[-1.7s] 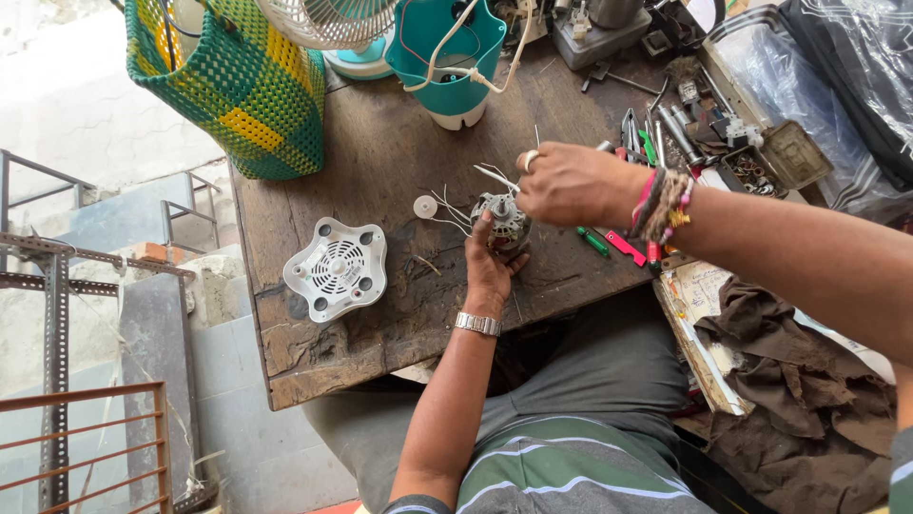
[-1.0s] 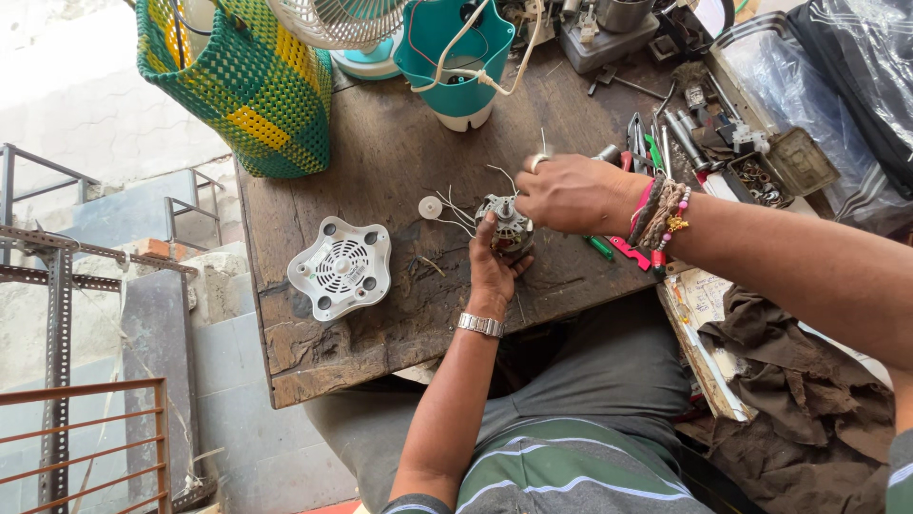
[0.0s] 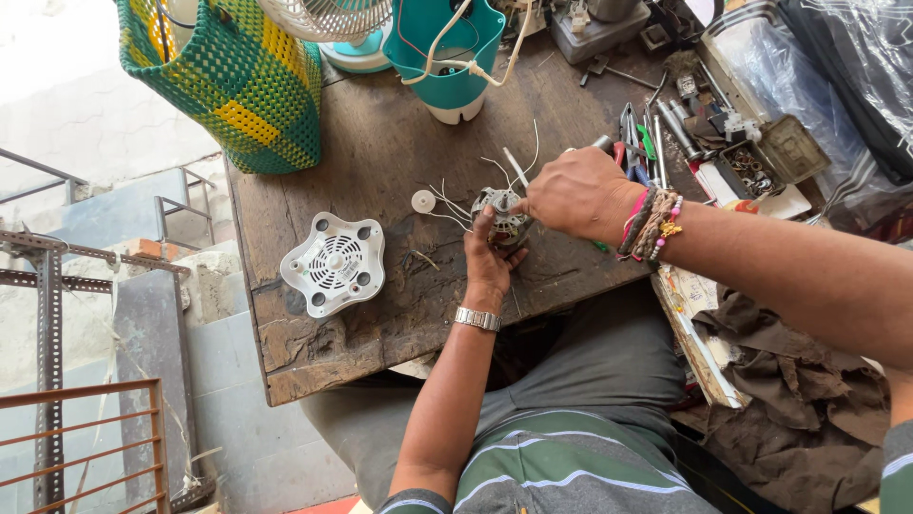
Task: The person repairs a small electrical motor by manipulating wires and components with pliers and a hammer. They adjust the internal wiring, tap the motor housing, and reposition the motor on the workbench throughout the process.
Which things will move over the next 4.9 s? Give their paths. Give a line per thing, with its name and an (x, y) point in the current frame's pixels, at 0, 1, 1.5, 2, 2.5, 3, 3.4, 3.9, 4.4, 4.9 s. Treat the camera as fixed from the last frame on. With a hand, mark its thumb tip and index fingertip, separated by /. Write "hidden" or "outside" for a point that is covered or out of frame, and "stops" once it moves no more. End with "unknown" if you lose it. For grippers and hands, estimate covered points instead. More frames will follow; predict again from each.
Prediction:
metal T-handle socket wrench: (524, 181) (520, 215) (518, 233) (499, 190) (504, 185) (504, 193) (502, 193) (493, 197) (500, 195) (501, 197)
right hand: (533, 211)/(555, 207) (544, 205)/(535, 188) (540, 216)/(541, 207) (534, 210)/(497, 196) (546, 212)/(525, 200) (541, 212)/(532, 209) (545, 210)/(531, 213) (536, 215)/(519, 212) (537, 215)/(527, 211) (534, 215)/(530, 212)

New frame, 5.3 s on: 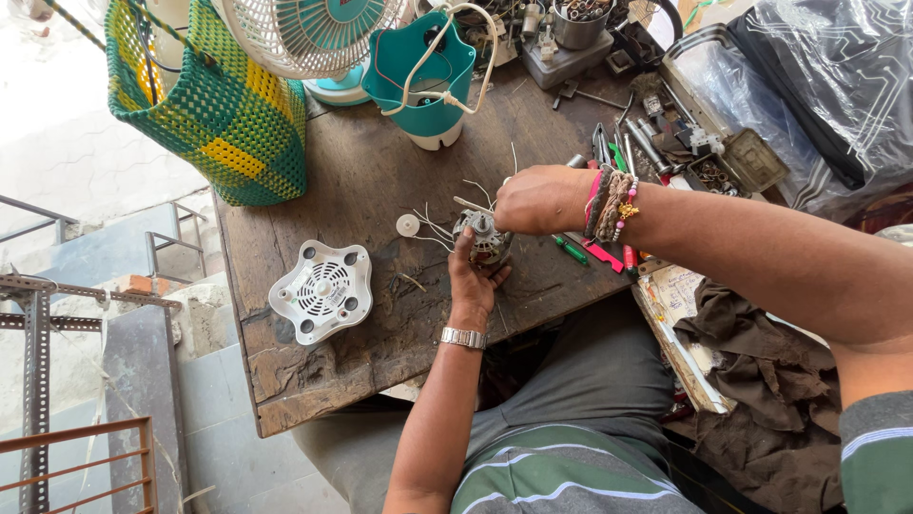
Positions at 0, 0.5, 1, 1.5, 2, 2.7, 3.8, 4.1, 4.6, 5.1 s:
metal T-handle socket wrench: (486, 210) (480, 203) (480, 200) (503, 225) (525, 248) (469, 208) (508, 239) (506, 242) (504, 248) (523, 235)
right hand: (525, 221)/(524, 223) (514, 217)/(496, 216) (504, 220)/(508, 217) (510, 231)/(516, 223) (521, 233)/(511, 224) (500, 223)/(477, 215) (517, 224)/(511, 211) (498, 233)/(510, 221) (516, 223)/(511, 217) (491, 224)/(499, 213)

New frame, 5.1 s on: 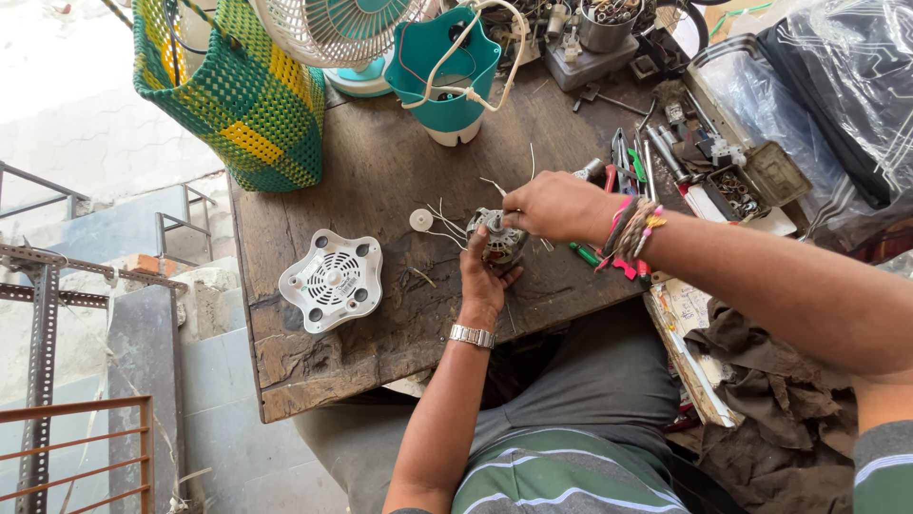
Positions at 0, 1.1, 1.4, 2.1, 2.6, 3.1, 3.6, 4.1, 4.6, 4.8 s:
metal T-handle socket wrench: (539, 237) (543, 241) (544, 243) (498, 202) (506, 204) (499, 210) (512, 213) (516, 251) (498, 195) (503, 202)
right hand: (508, 224)/(516, 214) (525, 219)/(525, 213) (540, 232)/(507, 222) (524, 225)/(496, 211) (548, 228)/(542, 224) (543, 229)/(525, 225) (518, 236)/(527, 211) (534, 228)/(531, 221) (524, 249)/(502, 212) (549, 244)/(511, 221)

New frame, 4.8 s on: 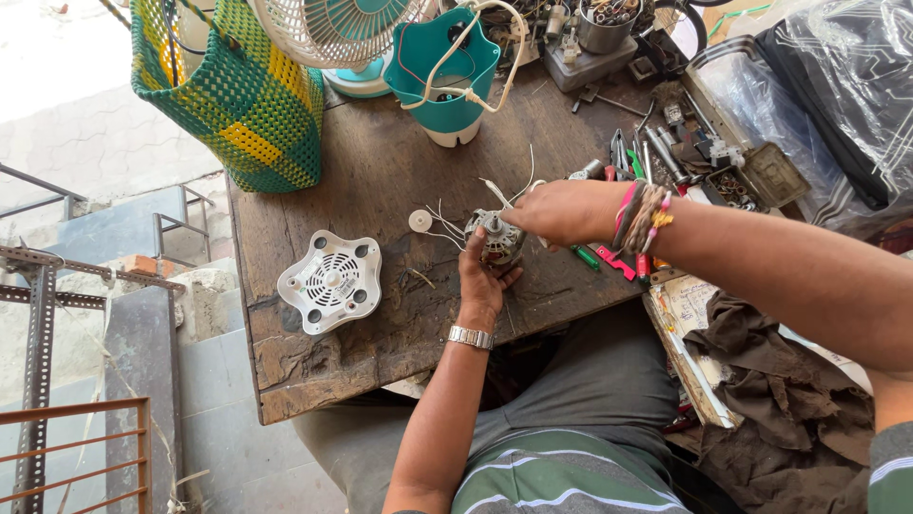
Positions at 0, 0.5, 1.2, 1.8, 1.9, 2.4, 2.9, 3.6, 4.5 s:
metal T-handle socket wrench: (504, 201) (506, 210) (504, 201) (513, 208) (511, 206) (505, 199) (487, 214) (517, 242) (502, 209)
right hand: (549, 243)/(511, 221) (519, 231)/(511, 201) (528, 224)/(527, 201) (551, 238)/(519, 226) (544, 231)/(539, 225) (517, 229)/(518, 191) (530, 231)/(491, 221) (529, 248)/(528, 221) (538, 235)/(523, 228)

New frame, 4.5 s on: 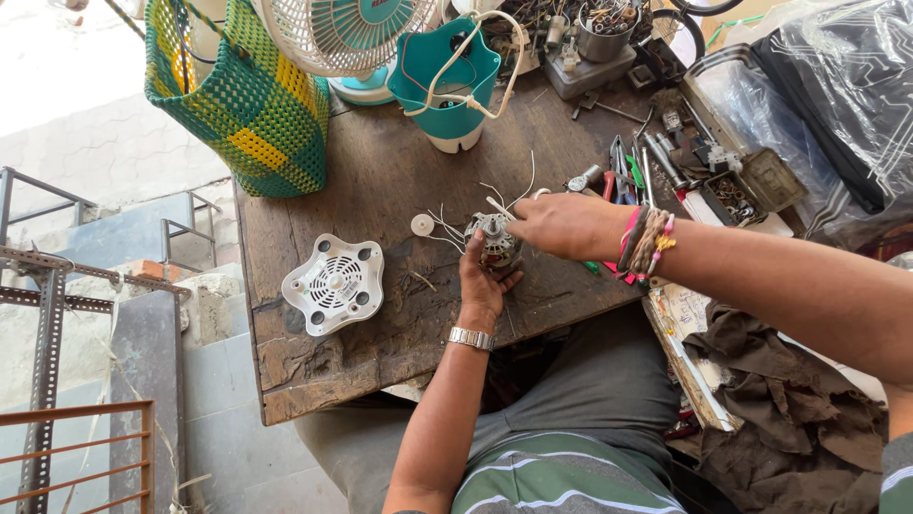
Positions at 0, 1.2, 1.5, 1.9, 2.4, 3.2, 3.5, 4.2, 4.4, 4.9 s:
metal T-handle socket wrench: (504, 211) hidden hidden hidden (535, 271) (532, 274) (540, 260) (548, 281) (545, 279) (568, 283)
left hand: (479, 236)/(498, 234) (485, 238)/(499, 237) (478, 241)/(500, 237) (475, 239)/(500, 238) (478, 241)/(497, 236) (495, 241)/(487, 238) (504, 239)/(470, 222) (530, 268)/(480, 223) (526, 261)/(476, 220) (525, 263)/(470, 221)
right hand: (539, 236)/(524, 230) (513, 237)/(497, 200) (545, 246)/(520, 238) (523, 241)/(511, 230) (523, 249)/(528, 242) (550, 255)/(552, 249) (562, 268)/(540, 257) (566, 298)/(557, 295) (564, 299)/(555, 297) (590, 297)/(583, 284)

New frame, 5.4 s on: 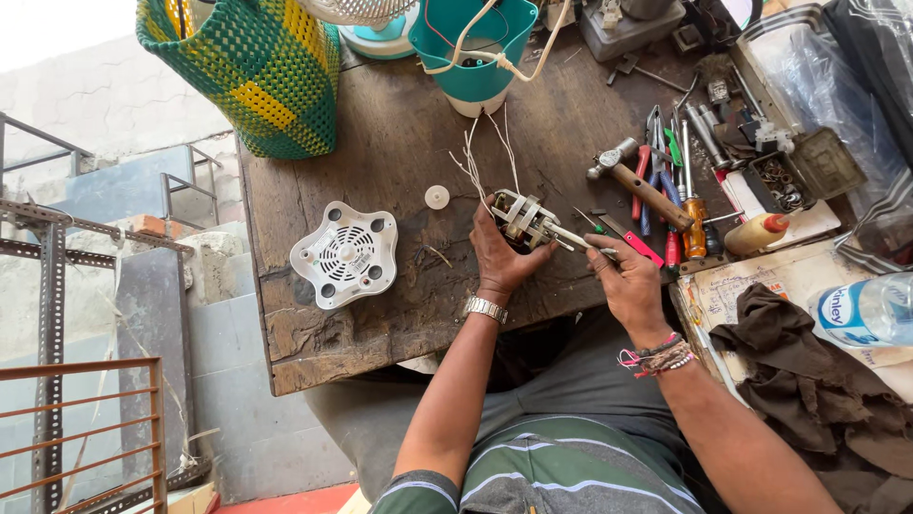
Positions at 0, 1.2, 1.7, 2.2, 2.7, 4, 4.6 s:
small electric motor with white wires: (522, 220) (524, 218) (521, 218) (501, 214) (508, 223) stops
metal T-handle socket wrench: (575, 238) (565, 234) (566, 235) (600, 240) stops
left hand: (554, 245)/(491, 195) (552, 241)/(489, 192) (551, 242)/(486, 193) (535, 232)/(470, 197) (540, 241)/(476, 200) (545, 250)/(483, 199) (541, 249)/(482, 199)
right hand: (590, 254)/(588, 237) (577, 239)/(572, 229) (589, 230)/(570, 233) (611, 268)/(601, 243) (525, 246)/(543, 205) stops

